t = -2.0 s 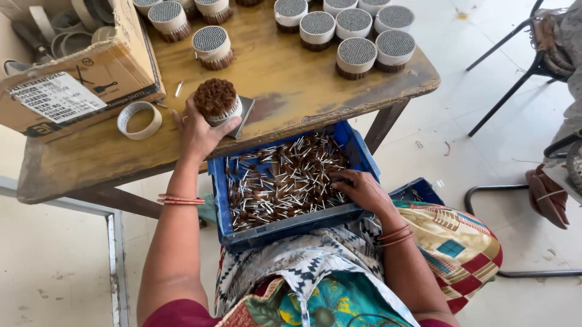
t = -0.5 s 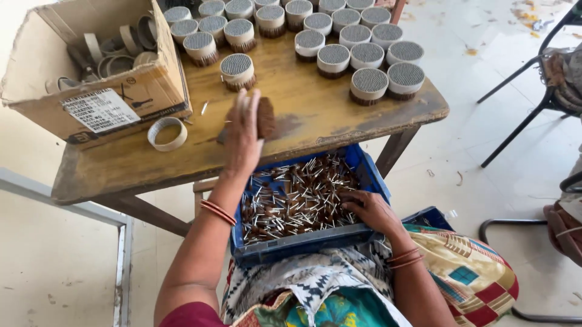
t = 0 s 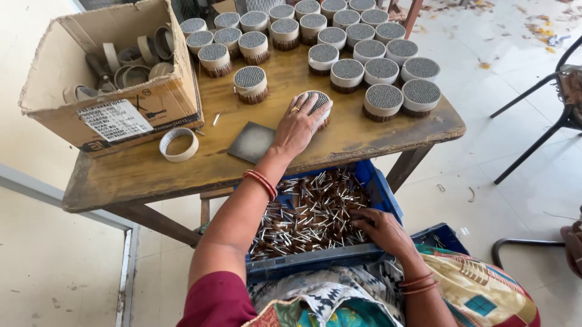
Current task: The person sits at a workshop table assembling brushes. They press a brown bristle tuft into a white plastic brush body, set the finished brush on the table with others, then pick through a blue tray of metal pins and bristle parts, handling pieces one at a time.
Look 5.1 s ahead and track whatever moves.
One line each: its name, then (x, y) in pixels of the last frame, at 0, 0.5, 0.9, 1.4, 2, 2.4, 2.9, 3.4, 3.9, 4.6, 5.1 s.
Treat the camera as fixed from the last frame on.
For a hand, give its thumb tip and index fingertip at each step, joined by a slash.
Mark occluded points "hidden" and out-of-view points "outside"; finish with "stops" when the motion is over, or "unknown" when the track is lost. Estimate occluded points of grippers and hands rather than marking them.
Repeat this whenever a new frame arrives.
brown bristle bundle in white ring: (315, 108) (280, 65) (278, 67) (278, 67) (278, 67) (278, 67) (278, 67) (278, 67) (278, 67) (259, 53) (239, 40)
brown bristle bundle in white ring: (251, 84) (251, 84) (228, 72) (222, 62) (211, 44) (211, 44) (211, 44) (211, 44) (211, 44) (211, 44) (218, 65)
left hand: (325, 119)/(331, 102) (284, 80)/(286, 57) (241, 84)/(251, 57) (233, 70)/(213, 38) (242, 66)/(216, 45) (220, 58)/(210, 45) (270, 53)/(264, 41) (262, 57)/(261, 42) (250, 67)/(266, 40) (275, 67)/(271, 48) (226, 88)/(207, 64)

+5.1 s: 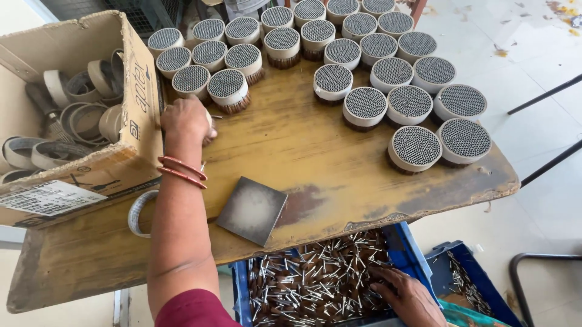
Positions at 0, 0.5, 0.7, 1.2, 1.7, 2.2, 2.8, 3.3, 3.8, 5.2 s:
brown bristle bundle in white ring: (197, 126) (194, 116) (188, 118) (204, 129) (251, 121) (292, 91) (293, 84) (279, 84) (279, 84) (266, 82)
brown bristle bundle in white ring: (192, 84) (192, 84) (192, 84) (192, 84) (192, 84) (192, 84) (192, 84) (192, 84) (181, 86) (174, 93)
left hand: (210, 125)/(183, 95) (200, 126)/(179, 93) (185, 129)/(176, 95) (218, 132)/(196, 94) (261, 85)/(245, 90) (268, 84)/(261, 77) (301, 113)/(302, 75) (280, 101)/(262, 69) (219, 74)/(200, 66) (263, 101)/(263, 78)

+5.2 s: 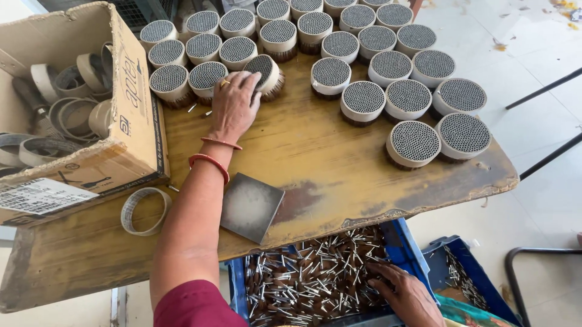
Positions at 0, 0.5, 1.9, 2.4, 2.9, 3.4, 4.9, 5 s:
brown bristle bundle in white ring: (264, 76) (263, 76) (259, 101) stops
empty off-white ring: (145, 211) (145, 211) (324, 192) (360, 214) stops
handful of metal-tipped bristle tufts: hidden hidden hidden hidden (336, 247) (361, 248) (369, 260) (366, 266)
left hand: (261, 96)/(261, 73) (274, 95)/(281, 70) (340, 210)/(310, 161) (336, 286)/(320, 269) (352, 268)/(316, 234) (382, 273)/(350, 221) (362, 280)/(355, 258) (365, 280)/(360, 256)
right hand: (372, 282)/(370, 261) (374, 282)/(372, 260) (384, 296)/(382, 277) (380, 304)/(385, 301) (378, 299)/(386, 298) (377, 303)/(381, 300) (377, 280)/(382, 244) (372, 288)/(368, 263)

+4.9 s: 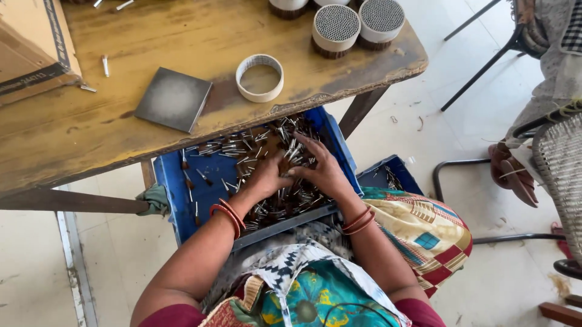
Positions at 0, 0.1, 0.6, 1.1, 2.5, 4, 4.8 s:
handful of metal-tipped bristle tufts: (293, 157) (290, 162) (280, 166) (283, 157) (281, 157) (273, 161) (284, 156)
left hand: (291, 181)/(286, 163) (293, 180)/(289, 160) (287, 147)/(290, 147) (296, 161)/(294, 151) (293, 171)/(282, 148) (272, 140)/(277, 140) (291, 170)/(290, 148)
right hand: (294, 165)/(299, 133) (290, 174)/(287, 152) (288, 166)/(287, 156) (299, 154)/(294, 143) (289, 166)/(286, 151) (291, 173)/(273, 158) (290, 163)/(294, 134)

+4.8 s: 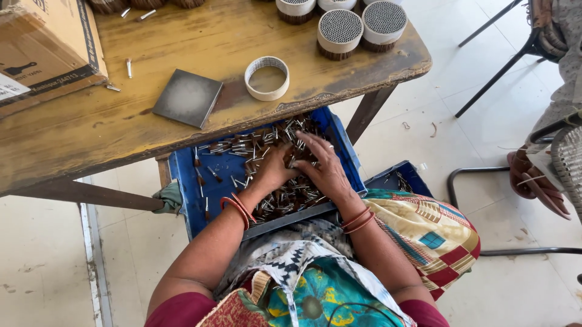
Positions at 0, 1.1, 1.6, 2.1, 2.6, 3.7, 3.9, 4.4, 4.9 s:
handful of metal-tipped bristle tufts: (293, 156) (289, 158) (291, 161) (289, 166) (285, 168) (288, 160) (288, 162) (291, 153) (281, 158)
left hand: (300, 171)/(299, 150) (304, 164)/(303, 160) (301, 172)/(297, 154) (286, 142)/(294, 145) (289, 156)/(288, 150) (300, 163)/(296, 152) (292, 148)/(293, 139) (301, 164)/(298, 147) (281, 138)/(284, 139)
right hand: (298, 161)/(302, 133) (306, 163)/(297, 154) (295, 167)/(292, 149) (308, 164)/(300, 152) (283, 186)/(287, 141) (298, 168)/(291, 160) (308, 156)/(303, 149) (300, 161)/(301, 141) (301, 168)/(287, 157)

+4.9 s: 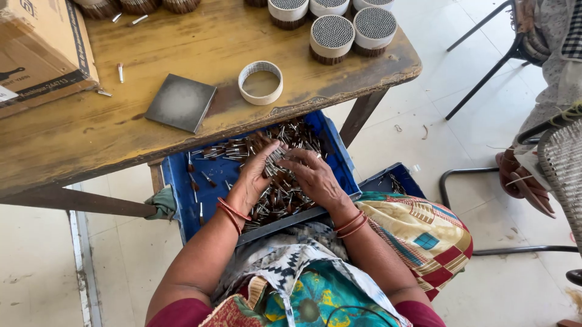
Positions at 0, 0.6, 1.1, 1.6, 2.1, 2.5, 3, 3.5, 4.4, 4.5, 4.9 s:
handful of metal-tipped bristle tufts: (276, 162) (282, 169) (286, 154) (285, 166) (279, 164) (281, 167) (283, 159) (283, 166) (297, 166) (295, 167) (286, 180)
left hand: (275, 142)/(279, 143) (292, 150)/(292, 143) (300, 167)/(293, 147) (296, 161)/(294, 154) (281, 145)/(285, 147) (290, 149)/(294, 141) (285, 164)/(284, 154) (292, 152)/(292, 146) (312, 182)/(314, 159) (306, 170)/(307, 159) (296, 172)/(299, 155)
right hand: (295, 172)/(282, 161) (286, 178)/(284, 167) (295, 164)/(296, 147) (301, 162)/(300, 154) (286, 185)/(268, 177) (286, 179)/(285, 168) (283, 183)/(280, 161) (296, 166)/(296, 158) (303, 156)/(299, 155) (319, 150)/(311, 151) (282, 193)/(286, 144)

